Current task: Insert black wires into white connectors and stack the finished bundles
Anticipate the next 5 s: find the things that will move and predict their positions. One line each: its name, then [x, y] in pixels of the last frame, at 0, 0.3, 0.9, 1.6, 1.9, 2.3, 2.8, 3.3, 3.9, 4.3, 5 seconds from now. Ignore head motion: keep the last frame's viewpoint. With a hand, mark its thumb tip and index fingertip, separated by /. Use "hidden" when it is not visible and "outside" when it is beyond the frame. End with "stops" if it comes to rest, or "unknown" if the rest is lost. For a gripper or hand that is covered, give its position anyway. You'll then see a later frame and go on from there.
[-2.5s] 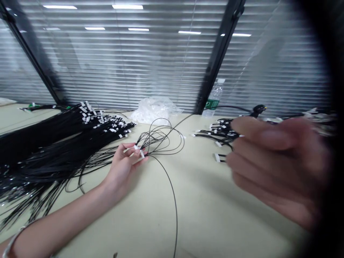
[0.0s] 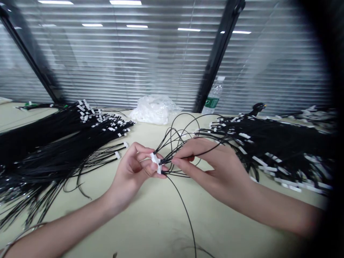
black wire bundle with white connectors: [173, 143] [173, 143] [173, 144] [171, 148] [170, 148] [154, 132] [142, 127] [167, 138] [176, 139] [175, 139] [172, 145]
left hand: [158, 164]/[153, 156] [158, 163]/[152, 156] [158, 165]/[152, 157] [159, 169]/[150, 160] [159, 170]/[150, 161] [140, 145]/[135, 141] [134, 143]/[126, 139] [149, 150]/[144, 145] [155, 163]/[150, 152] [155, 164]/[150, 154] [155, 175]/[155, 165]
right hand: [177, 161]/[175, 163] [177, 162]/[175, 163] [172, 166]/[170, 165] [169, 166]/[170, 172] [169, 167]/[169, 173] [180, 183]/[162, 188] [251, 83]/[228, 88] [300, 96]/[248, 92] [177, 170]/[172, 171] [178, 170]/[174, 174] [175, 170]/[178, 177]

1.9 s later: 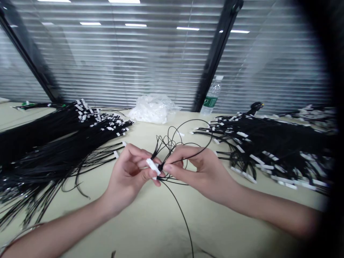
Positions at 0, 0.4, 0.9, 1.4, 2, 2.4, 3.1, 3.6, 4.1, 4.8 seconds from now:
black wire bundle with white connectors: [168, 147] [152, 131] [141, 126] [165, 136] [173, 138] [173, 138] [170, 144] [169, 144] [151, 128] [173, 136]
left hand: [157, 169]/[148, 160] [139, 145]/[134, 140] [132, 142]/[124, 139] [147, 149]/[142, 144] [153, 162]/[148, 151] [153, 163]/[148, 153] [153, 174]/[153, 164] [155, 166]/[149, 156] [133, 144]/[130, 143] [152, 156]/[150, 148]
right hand: [167, 165]/[167, 172] [178, 182]/[161, 187] [247, 82]/[226, 87] [292, 94]/[242, 90] [175, 169]/[170, 170] [175, 169]/[172, 172] [172, 168]/[175, 176] [170, 165]/[170, 170] [187, 137]/[182, 136] [170, 150]/[164, 151]

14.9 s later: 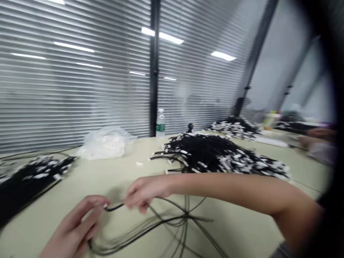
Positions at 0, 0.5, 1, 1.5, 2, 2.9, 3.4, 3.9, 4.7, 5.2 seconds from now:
black wire bundle with white connectors: [150, 224] [127, 226] [126, 205] [120, 236] [112, 244] [109, 208] [106, 201] [92, 196] [115, 236] [109, 195]
left hand: [100, 210]/[104, 205] [105, 222]/[108, 215] [90, 207]/[94, 199] [88, 202]/[85, 200] [83, 198]/[75, 205] [96, 226]/[110, 216] [97, 236]/[106, 212] [83, 200]/[88, 202] [70, 209]/[72, 206] [39, 196]/[48, 193]
right hand: [123, 207]/[129, 209] [139, 173]/[144, 175] [152, 170]/[157, 172] [101, 203]/[100, 205] [99, 207]/[102, 207] [140, 146]/[141, 148] [131, 149]/[132, 151] [154, 141]/[158, 148] [52, 236]/[57, 187] [134, 195]/[135, 214]

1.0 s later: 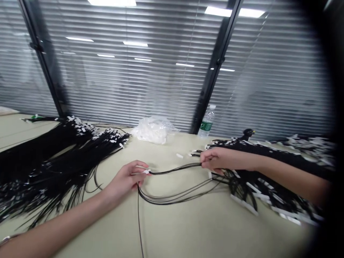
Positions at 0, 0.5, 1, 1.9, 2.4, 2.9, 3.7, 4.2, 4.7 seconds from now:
black wire bundle with white connectors: [175, 186] [170, 208] [165, 211] [158, 181] [155, 175] [152, 167] [173, 206] [171, 172] [181, 169]
left hand: [148, 174]/[149, 170] [148, 170]/[144, 167] [145, 166]/[139, 168] [157, 191]/[164, 188] [156, 198]/[160, 184] [145, 167]/[146, 170] [141, 170]/[142, 169] [128, 153]/[133, 153] [126, 149]/[127, 150]
right hand: [204, 166]/[207, 169] [158, 175]/[155, 176] [155, 177]/[156, 178] [188, 138]/[188, 141] [178, 139]/[178, 141] [221, 136]/[221, 145] [133, 182]/[134, 151] [193, 181]/[188, 198] [222, 175]/[219, 179]

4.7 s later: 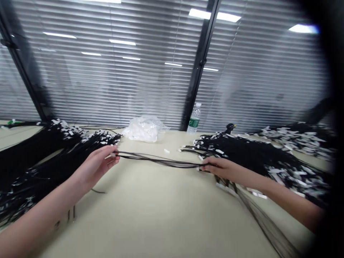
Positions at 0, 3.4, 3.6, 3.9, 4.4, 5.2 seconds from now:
black wire bundle with white connectors: [169, 163] [169, 171] [168, 171] [168, 172] [163, 175] [174, 175]
small white connector: [167, 151] [167, 151] [167, 151] [167, 151] [151, 158] [145, 170]
left hand: [117, 148]/[119, 149] [132, 175]/[137, 170] [131, 180]/[138, 171] [131, 187]/[137, 171] [135, 184]/[137, 168] [143, 183]/[144, 173]

